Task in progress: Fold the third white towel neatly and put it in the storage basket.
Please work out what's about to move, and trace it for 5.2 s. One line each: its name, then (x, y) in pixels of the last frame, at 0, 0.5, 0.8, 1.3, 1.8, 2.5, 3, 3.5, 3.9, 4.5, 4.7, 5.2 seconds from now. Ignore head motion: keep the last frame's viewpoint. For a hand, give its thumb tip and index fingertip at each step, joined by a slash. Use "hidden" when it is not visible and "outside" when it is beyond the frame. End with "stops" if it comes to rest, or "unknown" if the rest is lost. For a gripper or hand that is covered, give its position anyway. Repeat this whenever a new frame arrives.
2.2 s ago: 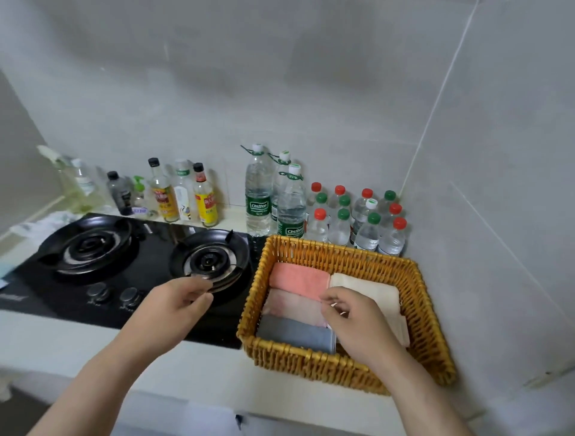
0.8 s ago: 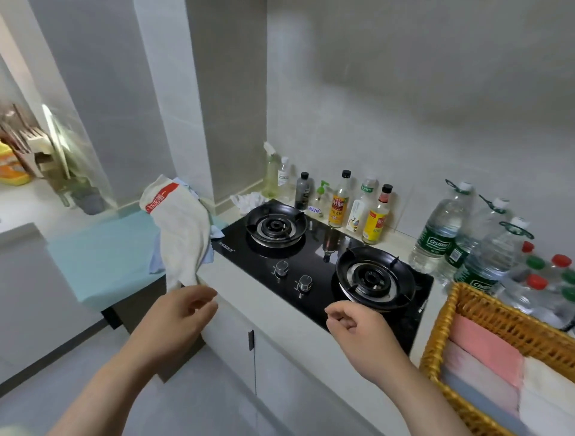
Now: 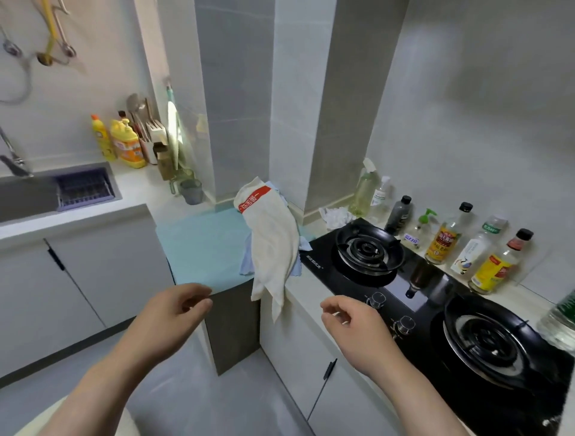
white towel with red stripe and lettering: (271, 238) (271, 238) (271, 238) (271, 238) (271, 231) (261, 233) (252, 220) (219, 217) (183, 209) (172, 210) (183, 217) (200, 238)
left hand: (208, 299)/(213, 289) (201, 250)/(205, 244) (220, 217)/(224, 214) (255, 188)/(259, 188) (269, 191)/(270, 195) (237, 192)/(239, 192) (232, 177)/(233, 180) (204, 164)/(207, 170) (170, 136)/(176, 144) (176, 136)/(173, 141) (190, 153)/(193, 153) (196, 208)/(202, 215)
right hand: (324, 314)/(317, 308) (281, 259)/(276, 254) (275, 232)/(272, 228) (286, 214)/(285, 211) (292, 217)/(293, 216) (265, 214)/(268, 215) (270, 227)/(272, 227) (258, 216)/(264, 215) (239, 209)/(240, 207) (228, 162)/(224, 163) (220, 162)/(221, 162) (220, 234)/(212, 234)

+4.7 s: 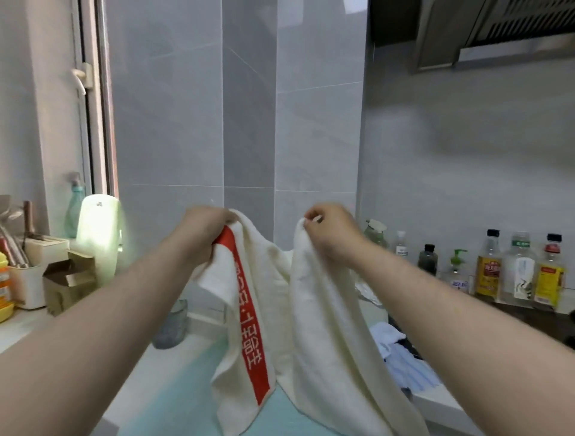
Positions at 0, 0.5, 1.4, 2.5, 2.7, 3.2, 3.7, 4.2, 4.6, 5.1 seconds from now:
white towel with red stripe and lettering: (301, 333) (284, 386) (294, 390) (279, 370) (280, 368) (273, 365) (280, 366) (277, 352) (291, 347) (250, 381)
left hand: (237, 220)/(235, 222) (236, 331)/(250, 341) (260, 358)/(268, 369) (302, 377)/(316, 363) (299, 378)/(316, 366) (304, 388)/(309, 378) (294, 386)/(289, 394) (282, 390)/(271, 391) (214, 311)/(214, 315) (184, 308)/(192, 305)
right hand: (303, 220)/(300, 222) (311, 362)/(295, 369) (313, 353)/(330, 360) (302, 369)/(304, 368) (302, 376)/(297, 373) (318, 399)/(295, 376) (319, 343)/(304, 336) (293, 325)/(286, 317) (373, 308)/(365, 299) (321, 389)/(307, 391)

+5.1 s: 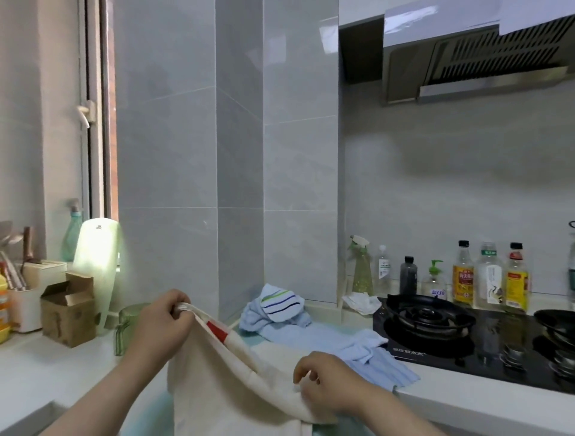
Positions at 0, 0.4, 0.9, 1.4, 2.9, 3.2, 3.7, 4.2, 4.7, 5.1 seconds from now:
white towel with red stripe and lettering: (243, 382) (235, 373) (254, 305) (260, 308) (259, 380) (260, 386) (265, 381) stops
left hand: (183, 314)/(191, 310) (170, 309)/(179, 306) (163, 238)/(177, 226) (145, 212)/(165, 210) (171, 377)/(193, 357) (196, 355)/(191, 348) (198, 365)/(205, 342) (198, 357)/(206, 341) (202, 364)/(207, 348) (188, 381)/(201, 358)
right hand: (307, 384)/(294, 385) (327, 387)/(341, 392) (351, 235)/(352, 227) (363, 193)/(366, 195) (333, 359)/(334, 354) (327, 361)/(325, 351) (325, 362)/(325, 344) (327, 353)/(322, 340) (328, 366)/(326, 348) (334, 386)/(327, 355)

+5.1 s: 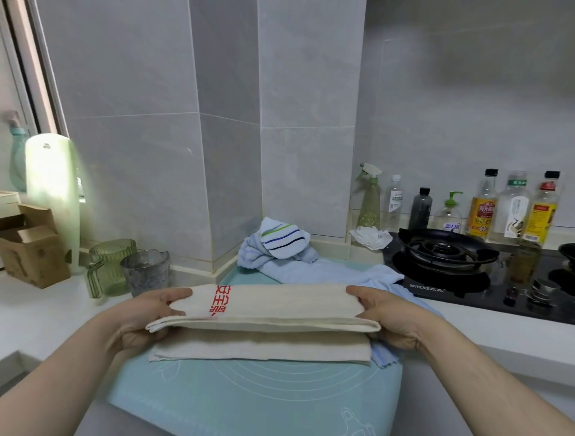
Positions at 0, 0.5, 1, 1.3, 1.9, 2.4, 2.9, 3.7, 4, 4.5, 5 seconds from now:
white towel with red stripe and lettering: (268, 319) (267, 325) (267, 327) (267, 319) (265, 322) (277, 363) (318, 356) (297, 372) (271, 371) (270, 355) (248, 360)
left hand: (181, 324)/(195, 298) (183, 317)/(190, 295) (199, 302)/(195, 300) (197, 285)/(191, 281) (171, 302)/(185, 284) (183, 367)/(182, 317) (335, 391)/(302, 313) (242, 283)/(281, 305) (227, 295)/(282, 320) (262, 326)/(257, 323) (200, 350)/(225, 332)
right hand: (351, 327)/(340, 294) (352, 321)/(345, 299) (335, 292)/(337, 293) (346, 282)/(344, 279) (357, 313)/(344, 282) (371, 364)/(358, 314) (404, 343)/(379, 290) (304, 286)/(291, 255) (261, 309)/(266, 267) (299, 386)/(295, 326) (296, 398)/(274, 349)

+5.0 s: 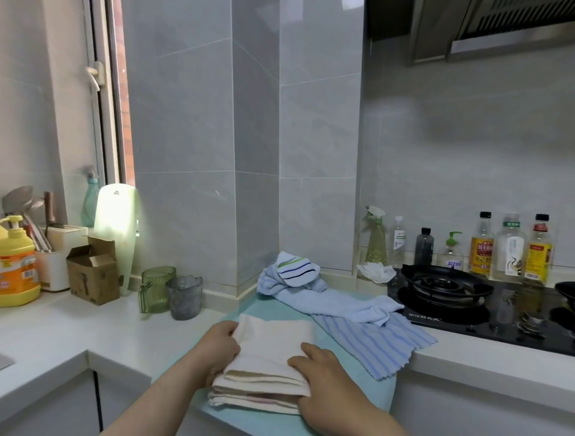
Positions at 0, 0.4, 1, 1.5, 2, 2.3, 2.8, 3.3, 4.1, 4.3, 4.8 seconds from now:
white towel with red stripe and lettering: (265, 361) (275, 369) (277, 363) (267, 348) (283, 316) (301, 325) (296, 349) (295, 349) (296, 364) (295, 370) (297, 374)
left hand: (228, 353)/(247, 340) (263, 325)/(271, 305) (268, 348)/(266, 326) (264, 321)/(262, 280) (276, 282)/(283, 270) (281, 296)/(290, 300) (266, 334)/(265, 326) (261, 335)/(272, 325) (248, 369)/(266, 348) (250, 338)/(254, 352) (262, 368)/(259, 359)
right hand: (302, 392)/(286, 354) (299, 339)/(289, 324) (294, 351)/(309, 326) (297, 340)/(280, 299) (309, 338)/(315, 300) (341, 305)/(329, 307) (329, 323)/(324, 321) (327, 332)/(326, 321) (333, 370)/(325, 352) (337, 366)/(329, 353) (328, 374)/(326, 367)

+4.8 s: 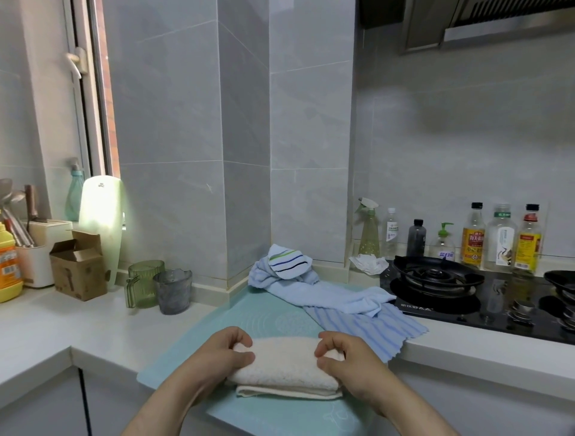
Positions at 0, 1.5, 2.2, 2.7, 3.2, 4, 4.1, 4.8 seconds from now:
white towel with red stripe and lettering: (287, 366) (279, 329) (278, 327) (279, 327) (278, 325) (273, 326) (276, 323) (388, 236)
left hand: (251, 361)/(249, 351) (241, 324)/(234, 306) (242, 331)/(241, 308) (242, 331)/(241, 307) (249, 330)/(241, 310) (246, 325)/(236, 317) (248, 317)/(243, 309) (345, 245)/(348, 213)
right hand: (319, 365)/(316, 359) (314, 329)/(318, 303) (311, 334)/(318, 299) (314, 329)/(315, 296) (309, 335)/(315, 300) (310, 334)/(312, 307) (314, 329)/(316, 310) (439, 255)/(440, 222)

